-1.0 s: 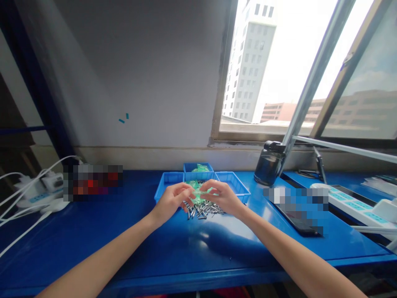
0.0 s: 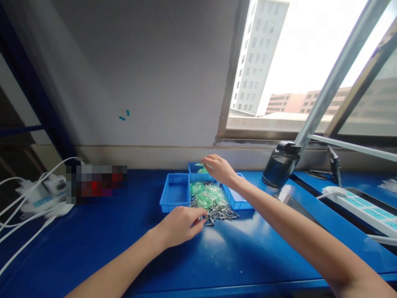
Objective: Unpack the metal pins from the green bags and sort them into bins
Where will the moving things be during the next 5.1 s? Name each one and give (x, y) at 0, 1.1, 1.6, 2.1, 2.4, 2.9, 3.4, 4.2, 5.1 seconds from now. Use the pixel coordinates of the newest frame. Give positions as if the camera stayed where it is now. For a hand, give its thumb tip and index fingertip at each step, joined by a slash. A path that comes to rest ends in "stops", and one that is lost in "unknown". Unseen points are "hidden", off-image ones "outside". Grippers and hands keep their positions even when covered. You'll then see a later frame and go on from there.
small green plastic bag: hidden (203, 200) (208, 205) (207, 216) (207, 217) (209, 212) (209, 212) (207, 214) (207, 222)
left hand: (202, 221)/(207, 219) (202, 224)/(204, 226) (208, 221)/(205, 222) (205, 214)/(202, 223) (204, 210)/(203, 218) (207, 212)/(206, 218) (207, 215)/(211, 215) (208, 216)/(204, 228) (205, 214)/(197, 229)
right hand: (205, 167)/(201, 166) (207, 203)/(207, 203) (214, 204)/(209, 202) (212, 217)/(212, 212) (210, 211)/(214, 217) (212, 213)/(212, 215) (212, 213)/(211, 214) (210, 217)/(207, 215) (210, 219)/(218, 224)

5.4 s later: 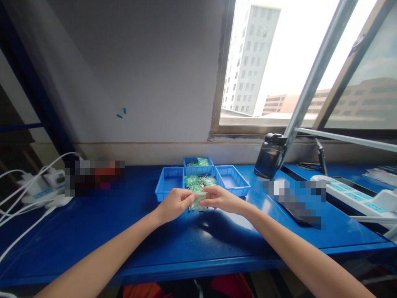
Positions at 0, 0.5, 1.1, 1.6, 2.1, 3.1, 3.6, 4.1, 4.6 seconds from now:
small green plastic bag: (198, 201) (199, 202) (197, 198) (199, 197) (199, 191) (200, 194) (198, 194) (199, 188) (198, 194)
left hand: (196, 196)/(189, 209) (197, 196)/(190, 209) (194, 190)/(190, 203) (198, 197)/(198, 200) (200, 198)/(199, 199) (197, 194)/(193, 197) (195, 190)/(192, 199) (194, 186)/(196, 186) (196, 193)/(200, 186)
right hand: (199, 205)/(205, 203) (201, 196)/(199, 202) (200, 204)/(200, 208) (202, 196)/(201, 208) (199, 199)/(199, 197) (203, 192)/(203, 194) (203, 191)/(205, 194) (207, 183)/(204, 187) (200, 195)/(195, 192)

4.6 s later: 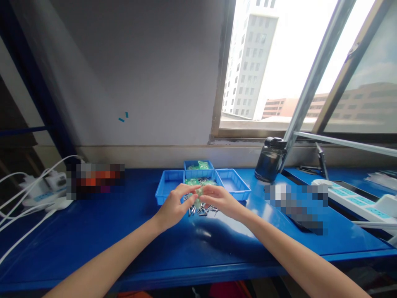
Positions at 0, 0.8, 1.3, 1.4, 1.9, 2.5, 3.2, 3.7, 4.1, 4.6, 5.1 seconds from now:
small green plastic bag: (198, 198) (202, 164) (203, 164) (203, 164) (203, 164) hidden hidden hidden hidden hidden hidden
small green plastic bag: hidden hidden hidden (209, 186) (205, 178) (197, 190) (196, 201) (196, 207) (199, 206) (202, 219) (202, 219)
left hand: (196, 196)/(201, 189) (196, 208)/(197, 212) (192, 216)/(195, 216) (192, 215)/(196, 216) (197, 209)/(198, 213) (196, 196)/(196, 200) (195, 210)/(192, 212) (194, 217)/(192, 213) (200, 210)/(194, 211) (201, 218)/(193, 221) (200, 218)/(197, 220)
right hand: (200, 198)/(196, 196) (209, 163)/(206, 162) (208, 175)/(204, 171) (211, 183)/(207, 181) (210, 177)/(206, 180) (204, 191)/(203, 189) (201, 210)/(202, 208) (203, 213)/(200, 209) (205, 214)/(207, 208) (219, 223)/(220, 222) (214, 215)/(206, 210)

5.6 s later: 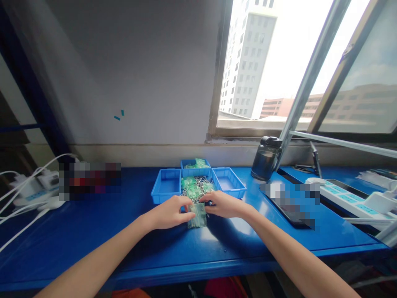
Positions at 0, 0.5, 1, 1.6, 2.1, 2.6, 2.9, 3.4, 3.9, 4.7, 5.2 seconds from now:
small green plastic bag: (197, 215) (197, 208) (195, 209) (196, 203) (196, 203) (195, 199) (196, 199) (196, 198) (196, 196) (195, 194) (195, 204)
left hand: (195, 215)/(195, 216) (195, 208)/(190, 212) (195, 210)/(188, 213) (194, 203)/(190, 208) (191, 205)/(187, 209) (194, 202)/(190, 207) (195, 201)/(191, 206) (195, 198)/(193, 196) (193, 198)/(192, 199) (191, 192)/(190, 195) (197, 205)/(201, 200)
right hand: (206, 209)/(198, 204) (209, 212)/(203, 213) (203, 210)/(210, 216) (212, 207)/(219, 212) (210, 208)/(206, 210) (202, 202)/(206, 204) (202, 203)/(207, 207) (205, 199)/(199, 198) (201, 201)/(197, 189) (202, 193)/(199, 189) (197, 204)/(196, 201)

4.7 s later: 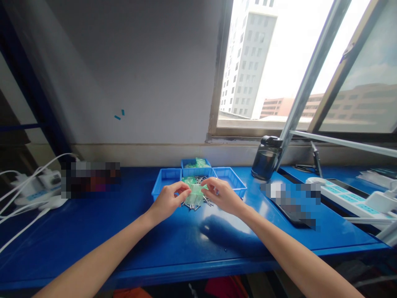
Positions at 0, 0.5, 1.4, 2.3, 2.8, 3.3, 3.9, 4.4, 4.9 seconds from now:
small green plastic bag: (195, 194) (195, 203) (196, 190) (195, 188) (195, 191) (198, 161) (199, 162) hidden hidden
small green plastic bag: hidden hidden hidden hidden hidden hidden hidden (206, 187) (197, 188)
left hand: (192, 191)/(191, 194) (197, 204)/(202, 199) (192, 190)/(193, 188) (190, 189)/(189, 183) (189, 191)/(191, 192) (193, 205)/(192, 205) (190, 213)/(188, 213) (191, 211)/(190, 213) (194, 207)/(191, 212)
right hand: (203, 192)/(200, 189) (197, 203)/(196, 200) (205, 190)/(204, 191) (204, 188)/(202, 187) (205, 192)/(202, 193) (205, 162)/(201, 161) (203, 182)/(201, 182) (214, 190)/(213, 194) (207, 187)/(202, 187)

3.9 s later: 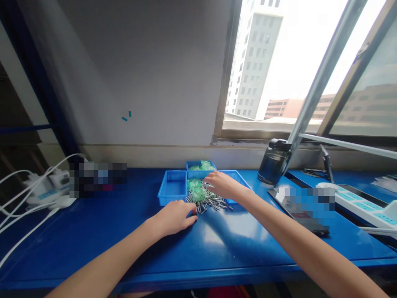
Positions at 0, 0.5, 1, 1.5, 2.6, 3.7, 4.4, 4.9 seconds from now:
small green plastic bag: hidden (213, 190) (204, 192) (201, 200) (203, 205) (204, 202) stops
left hand: (197, 217)/(195, 217) (199, 215)/(197, 217) (202, 211)/(198, 216) (203, 208)/(198, 213) (203, 212)/(201, 211) (204, 209)/(199, 214) (204, 210)/(202, 211) (204, 208)/(202, 207)
right hand: (210, 185)/(208, 185) (221, 194)/(220, 198) (215, 191)/(210, 190) (208, 202)/(206, 203) (208, 214)/(210, 212) (211, 211)/(213, 213) (211, 216)/(206, 206) (208, 212)/(208, 207)

